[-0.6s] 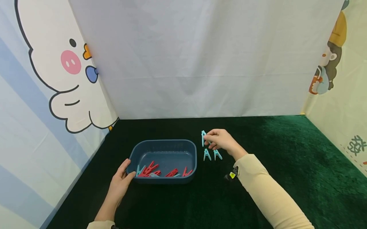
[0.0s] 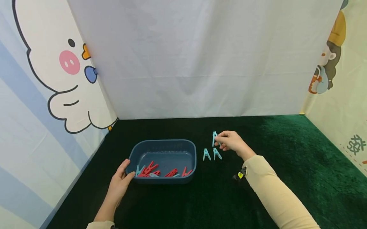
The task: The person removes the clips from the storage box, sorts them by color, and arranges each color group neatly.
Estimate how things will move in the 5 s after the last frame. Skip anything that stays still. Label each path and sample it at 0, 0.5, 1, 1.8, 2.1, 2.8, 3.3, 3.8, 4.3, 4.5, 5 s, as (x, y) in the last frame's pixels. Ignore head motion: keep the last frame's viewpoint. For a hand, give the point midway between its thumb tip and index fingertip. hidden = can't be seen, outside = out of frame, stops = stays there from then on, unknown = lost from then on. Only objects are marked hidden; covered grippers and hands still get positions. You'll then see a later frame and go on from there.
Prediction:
light blue clip: (216, 138) (224, 143) (226, 149) (226, 152) stops
right hand: (211, 137) (220, 141) (221, 146) (222, 150) (223, 149) (217, 131) (192, 129) (175, 137) (166, 145) (165, 148) (159, 157)

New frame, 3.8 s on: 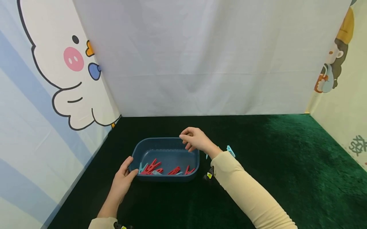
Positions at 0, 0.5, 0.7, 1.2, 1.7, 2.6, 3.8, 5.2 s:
light blue clip: (156, 172) (156, 172) (156, 172) (156, 172) (156, 172) hidden (164, 161) (189, 143)
right hand: (179, 135) (169, 144) (168, 146) (162, 155) (159, 163) (159, 172) (164, 158) (187, 139)

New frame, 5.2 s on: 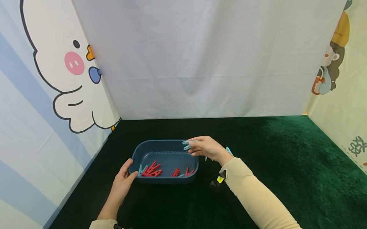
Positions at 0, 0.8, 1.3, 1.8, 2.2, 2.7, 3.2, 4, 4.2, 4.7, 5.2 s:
light blue clip: (188, 145) (206, 140) (213, 139) (220, 139) (225, 139) (232, 142) (237, 146) (239, 151) stops
right hand: (186, 141) (201, 135) (208, 133) (215, 134) (221, 134) (228, 138) (233, 142) (233, 147) (233, 147) (234, 148) (231, 140)

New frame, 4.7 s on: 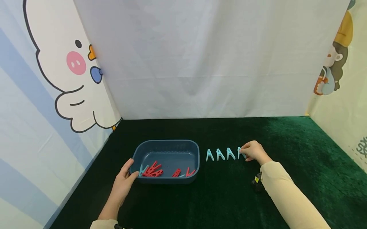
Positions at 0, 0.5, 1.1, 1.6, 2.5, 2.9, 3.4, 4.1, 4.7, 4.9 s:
right hand: (235, 149) (233, 140) (205, 131) (182, 134) (151, 156) (144, 159) (143, 161) (145, 169) stops

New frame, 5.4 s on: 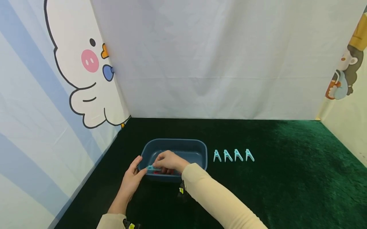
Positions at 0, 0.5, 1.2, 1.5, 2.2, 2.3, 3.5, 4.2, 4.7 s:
light blue clip: (153, 168) (159, 161) (171, 153) (177, 149) (194, 141) (197, 140) (233, 136) (251, 142) (259, 148)
right hand: (154, 163) (161, 158) (172, 151) (177, 147) (193, 140) (196, 139) (229, 137) (246, 143) (254, 148)

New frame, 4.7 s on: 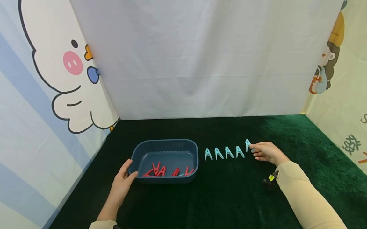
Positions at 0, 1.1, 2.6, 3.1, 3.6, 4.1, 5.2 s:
light blue clip: (181, 175) (181, 175) (181, 175) (181, 175) hidden hidden (166, 174)
right hand: (244, 145) (244, 150) (200, 139) (175, 150) (170, 167) (168, 170) (166, 167)

